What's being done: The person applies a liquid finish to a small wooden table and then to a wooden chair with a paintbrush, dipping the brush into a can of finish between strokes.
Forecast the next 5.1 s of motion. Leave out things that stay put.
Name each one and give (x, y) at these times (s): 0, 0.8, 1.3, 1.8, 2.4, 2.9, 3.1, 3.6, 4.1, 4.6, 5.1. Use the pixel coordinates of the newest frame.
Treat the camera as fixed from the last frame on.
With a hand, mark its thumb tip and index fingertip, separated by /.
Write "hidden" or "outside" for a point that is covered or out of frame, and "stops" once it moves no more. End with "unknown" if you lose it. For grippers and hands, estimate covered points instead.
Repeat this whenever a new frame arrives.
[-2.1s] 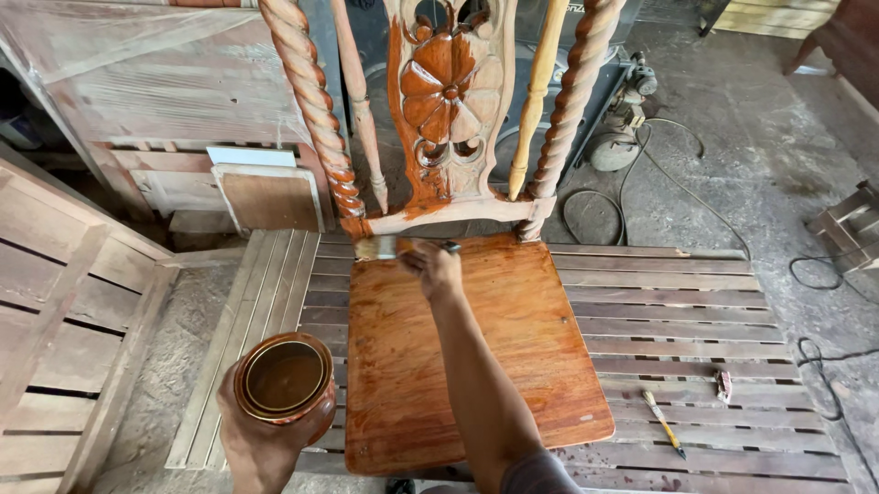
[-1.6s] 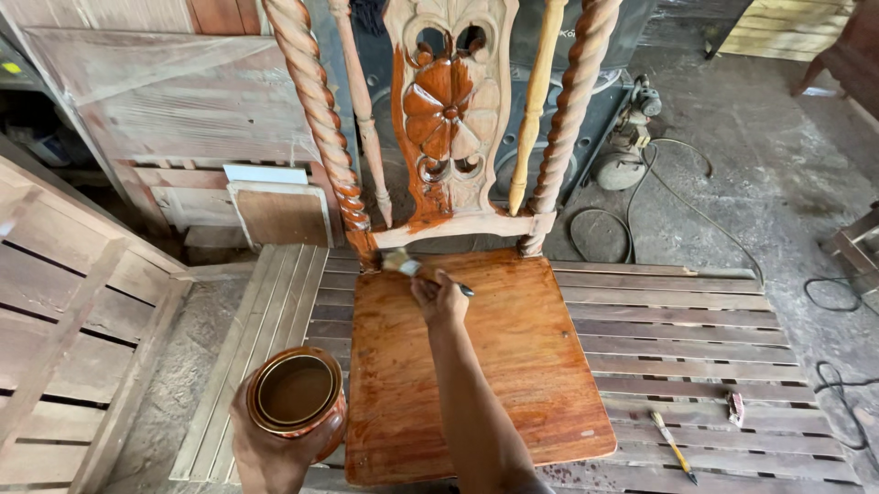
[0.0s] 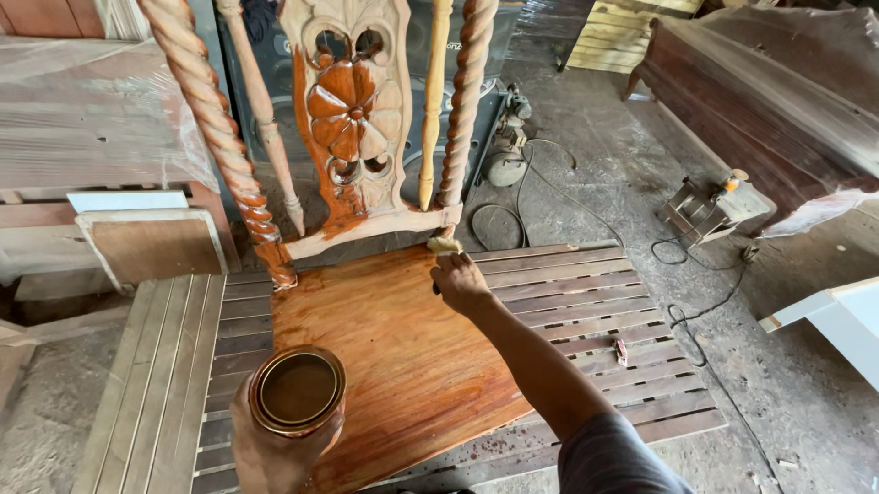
open can of wood finish: (298, 395) (401, 375) (429, 380) (418, 393) (432, 387) (434, 385) (450, 358) (473, 360) (460, 385) (459, 396) (480, 473)
wide paintbrush with orange handle: (442, 257) (470, 245) (488, 215) (468, 229) (496, 216) (479, 190) (485, 205) (489, 137) (467, 124) (491, 157) (574, 268)
left hand: (342, 412)/(264, 367) (437, 386)/(355, 361) (466, 387)/(387, 364) (452, 397)/(381, 377) (467, 391)/(392, 366) (465, 392)/(413, 358) (482, 373)/(445, 334) (509, 368)/(460, 336) (490, 394)/(416, 373) (497, 405)/(416, 388) (518, 473)/(447, 466)
right hand: (441, 274)/(439, 268) (474, 254)/(470, 251) (485, 245)/(483, 234) (476, 263)/(473, 254) (497, 220)/(495, 219) (493, 189)/(487, 186) (492, 190)/(488, 187) (486, 134)/(483, 126) (450, 137)/(459, 134) (462, 135)/(468, 132) (551, 271)/(560, 257)

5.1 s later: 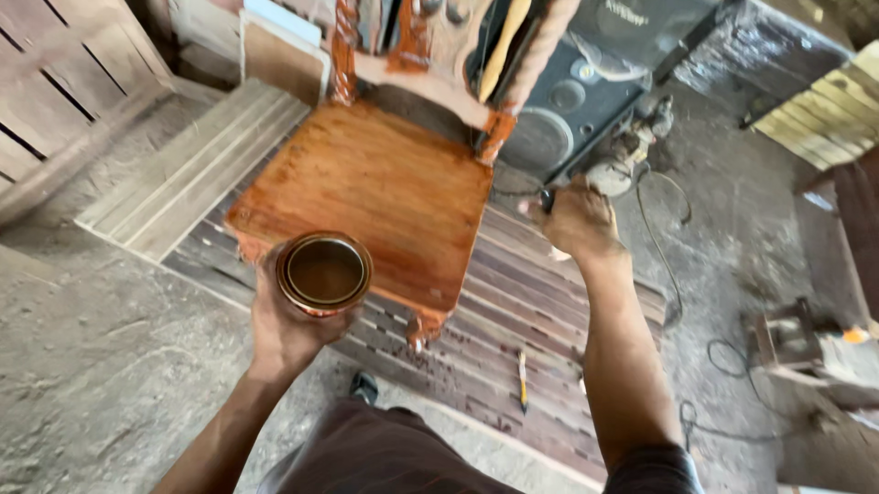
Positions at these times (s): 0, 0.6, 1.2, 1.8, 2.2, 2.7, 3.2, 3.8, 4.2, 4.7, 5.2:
open can of wood finish: (324, 276) (388, 343) (466, 278) (525, 178) (514, 187) (502, 194) (495, 201) (489, 210) (507, 201) (517, 181) (501, 187)
wide paintbrush with orange handle: (552, 213) (437, 337) (536, 263) (638, 61) (554, 101) (564, 82) (532, 123) (559, 93) outside outside outside
left hand: (358, 307)/(299, 245) (421, 367)/(372, 309) (493, 302)/(454, 247) (553, 205)/(494, 144) (538, 210)/(483, 151) (527, 215)/(471, 162) (522, 217)/(463, 167) (518, 226)/(454, 178) (535, 216)/(473, 166) (545, 197)/(481, 145) (531, 200)/(467, 151)
right hand: (526, 199)/(547, 197) (442, 338)/(441, 324) (552, 259)/(548, 252) (659, 74)/(657, 69) (567, 88)/(564, 88) (576, 84)/(578, 85) (533, 149)/(530, 132) (565, 110)/(555, 93) outside (616, 1)/outside outside

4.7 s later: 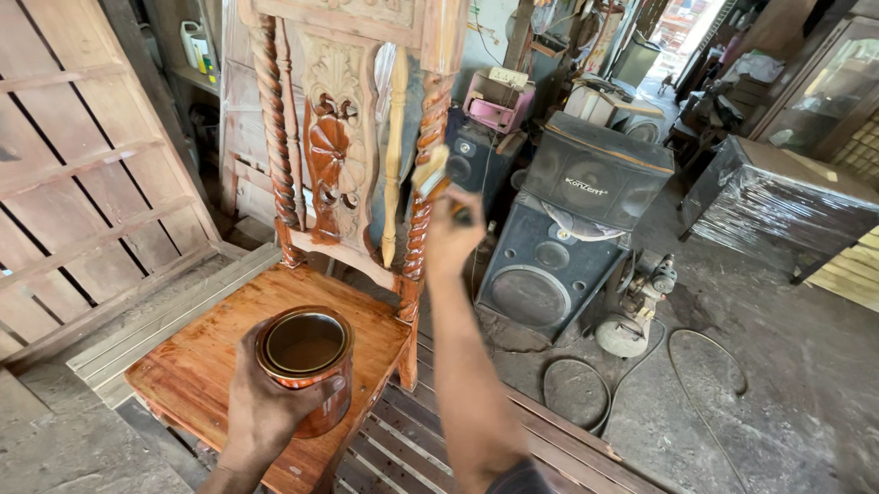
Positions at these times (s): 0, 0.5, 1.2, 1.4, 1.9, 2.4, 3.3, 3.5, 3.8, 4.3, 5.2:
open can of wood finish: (308, 361) (289, 366) (299, 359) (299, 364) (316, 332) (333, 309) (295, 288) (287, 301) (292, 324) (288, 330) (290, 344)
wide paintbrush with orange handle: (441, 188) (486, 139) (420, 177) (478, 120) (523, 30) (492, 21) (488, 58) (497, 109) (480, 141) (444, 242) (428, 258)
left hand: (336, 379)/(274, 323) (321, 382)/(260, 329) (327, 375)/(268, 325) (325, 380)/(266, 329) (344, 345)/(289, 293) (359, 323)/(306, 271) (327, 301)/(277, 251) (319, 312)/(268, 264) (321, 337)/(272, 291) (316, 344)/(267, 297) (316, 360)/(268, 311)
right hand: (441, 197)/(441, 191) (485, 143)/(484, 143) (423, 180)/(424, 174) (487, 120)/(482, 119) (516, 51)/(522, 39) (492, 44)/(495, 27) (505, 46)/(506, 51) (500, 114)/(501, 115) (493, 131)/(495, 132) (456, 232)/(457, 234) (418, 269)/(419, 264)

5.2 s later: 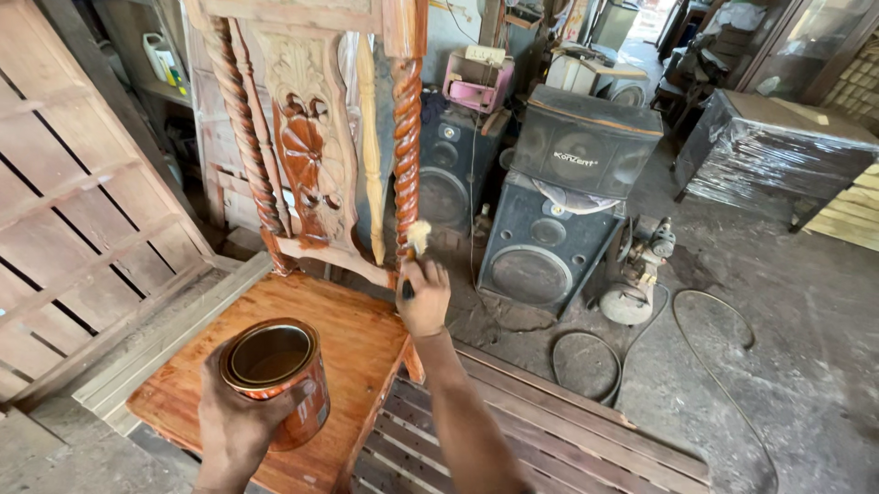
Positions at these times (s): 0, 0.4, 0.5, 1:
open can of wood finish: (276, 372) (298, 375) (303, 374) (290, 396)
wide paintbrush with orange handle: (413, 257) (403, 263) (406, 294) (437, 302)
left hand: (306, 385)/(248, 341) (327, 387)/(270, 343) (333, 387)/(276, 343) (321, 409)/(267, 362)
right hand: (404, 269)/(405, 264) (397, 320)/(396, 289) (399, 323)/(397, 306) (437, 305)/(435, 303)

